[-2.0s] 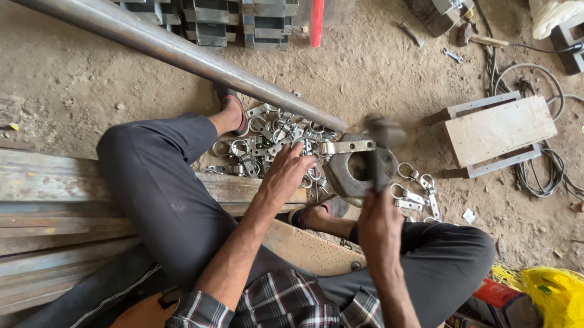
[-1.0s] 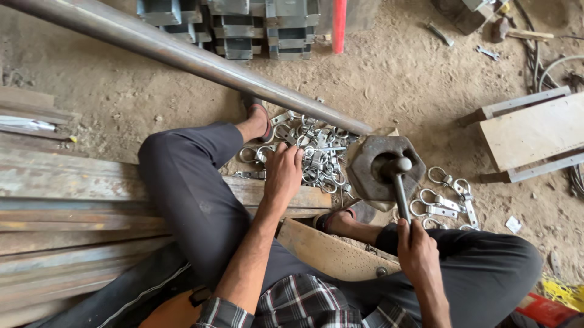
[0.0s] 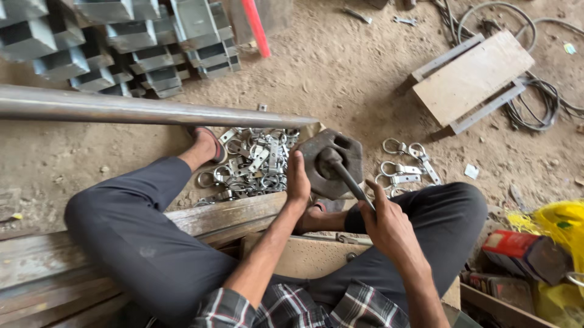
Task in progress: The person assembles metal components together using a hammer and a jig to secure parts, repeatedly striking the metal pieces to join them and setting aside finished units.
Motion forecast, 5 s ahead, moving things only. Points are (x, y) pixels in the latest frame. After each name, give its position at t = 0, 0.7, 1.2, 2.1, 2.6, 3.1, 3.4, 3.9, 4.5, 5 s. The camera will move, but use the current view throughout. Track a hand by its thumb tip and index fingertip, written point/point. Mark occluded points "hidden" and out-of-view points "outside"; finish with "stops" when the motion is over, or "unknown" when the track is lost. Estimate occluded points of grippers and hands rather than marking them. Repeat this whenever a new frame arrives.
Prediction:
steel-handled hammer: (347, 179) (335, 200) (396, 185) (339, 160) (350, 149) (337, 144) (343, 146) (342, 149) (340, 156) (326, 159)
left hand: (296, 154)/(302, 143) (358, 204)/(360, 203) (388, 202)/(391, 175) (331, 202)/(298, 142) (331, 199)/(298, 141) (317, 172)/(293, 140) (297, 146)/(320, 146) (304, 143)/(330, 142) stops
right hand: (361, 202)/(369, 180) (391, 230)/(374, 206) (372, 191)/(393, 158) (335, 161)/(344, 149) (350, 147)/(355, 136) (337, 149)/(345, 139) (341, 154)/(349, 139) (337, 157)/(350, 143) (343, 163)/(337, 147) (323, 160)/(321, 157)

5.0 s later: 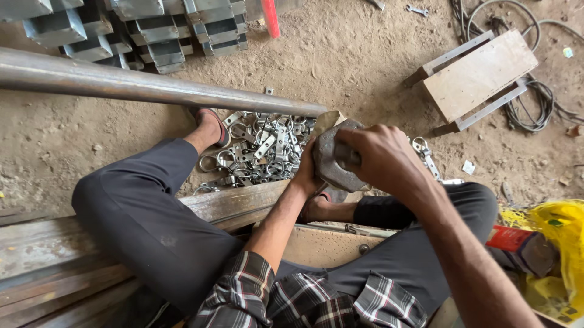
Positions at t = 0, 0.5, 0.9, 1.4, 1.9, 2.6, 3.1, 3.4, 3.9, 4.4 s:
steel-handled hammer: (347, 154) (355, 141) (374, 140) (370, 144) (399, 140) (373, 147) (361, 152) (357, 148) (358, 150) (384, 143)
right hand: (343, 155)/(341, 151) (342, 139)/(354, 116) (372, 135)/(382, 122) (369, 131)/(381, 123) (406, 135)/(413, 116) (376, 146)/(378, 128) (360, 153)/(361, 141) (358, 150)/(360, 130) (354, 154)/(355, 135) (390, 147)/(393, 128)

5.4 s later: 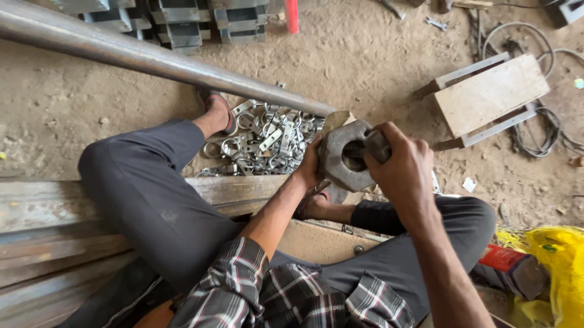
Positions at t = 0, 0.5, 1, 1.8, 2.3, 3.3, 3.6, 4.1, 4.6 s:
steel-handled hammer: (370, 149) (375, 141) (381, 132) (366, 121) (383, 168) (385, 130) (407, 151) (380, 159) (354, 109)
hexagonal iron weight jig: (351, 156) (357, 159) (358, 152) (367, 148) (358, 149) (361, 153) (360, 152) (366, 147) (363, 153)
right hand: (368, 145)/(373, 131) (375, 139)/(379, 123) (388, 126)/(395, 110) (365, 121)/(364, 103) (385, 171)/(390, 165) (388, 122)/(395, 104) (412, 143)/(424, 141) (378, 161)/(385, 151) (361, 117)/(360, 104)

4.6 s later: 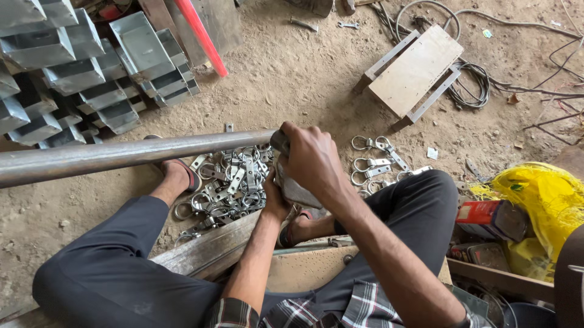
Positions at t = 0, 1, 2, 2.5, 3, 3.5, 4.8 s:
steel-handled hammer: (281, 144) (313, 200) (327, 152) (302, 154) (322, 152) (302, 142) (308, 163)
hexagonal iron weight jig: (297, 185) (296, 178) (292, 180) (304, 194) (304, 194) (304, 194) (295, 185)
left hand: (272, 168)/(292, 161) (269, 168)/(292, 160) (267, 163)/(294, 157) (259, 168)/(261, 169) (327, 162)/(324, 159) (319, 166)/(316, 155) (267, 162)/(296, 158)
right hand: (290, 149)/(286, 137) (312, 214)/(317, 205) (331, 144)/(337, 136) (285, 158)/(305, 120) (332, 95)/(349, 43) (281, 150)/(292, 104) (308, 156)/(307, 148)

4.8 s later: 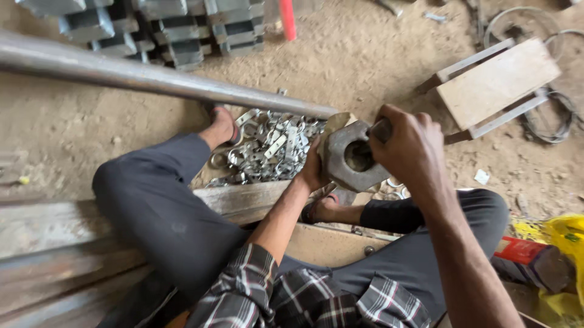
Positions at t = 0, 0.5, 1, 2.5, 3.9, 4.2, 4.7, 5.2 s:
steel-handled hammer: (374, 138) (372, 143) (397, 141) (462, 226) (410, 173) (393, 159) (381, 138) (378, 148)
hexagonal iron weight jig: (356, 157) (354, 154) (356, 157) (373, 156) (363, 156) (358, 154) stops
right hand: (376, 132)/(377, 123) (378, 129)/(377, 124) (404, 136)/(406, 129) (506, 245)/(505, 248) (421, 181)/(421, 167) (402, 159)/(404, 153) (382, 138)/(384, 131) (376, 144)/(378, 135)

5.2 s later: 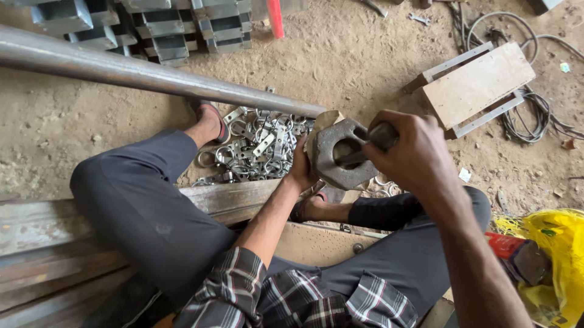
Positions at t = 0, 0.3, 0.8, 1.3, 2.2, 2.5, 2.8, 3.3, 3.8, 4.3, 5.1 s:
steel-handled hammer: (368, 149) (361, 137) (438, 173) outside (542, 286) (525, 268) outside (535, 266) (387, 225) (450, 213) (432, 176)
hexagonal iron weight jig: (345, 155) (343, 153) (343, 157) (319, 149) (316, 139) (311, 139) (308, 142) (326, 138) (335, 141) stops
left hand: (303, 133)/(332, 133) (300, 133)/(327, 134) (330, 143)/(324, 129) (327, 136)/(321, 122) (327, 134)/(321, 119) (327, 135)/(326, 120) (326, 136)/(325, 121) (327, 128)/(327, 116) (334, 130)/(330, 116) (429, 156)/(446, 152) (422, 147)/(428, 152)
right hand: (366, 145)/(368, 136) (355, 138)/(357, 130) (457, 172)/(464, 160) outside (540, 275)/(550, 275) (519, 258)/(534, 261) outside (539, 270)/(551, 263) (376, 224)/(387, 210) (465, 204)/(496, 154) (412, 138)/(415, 146)

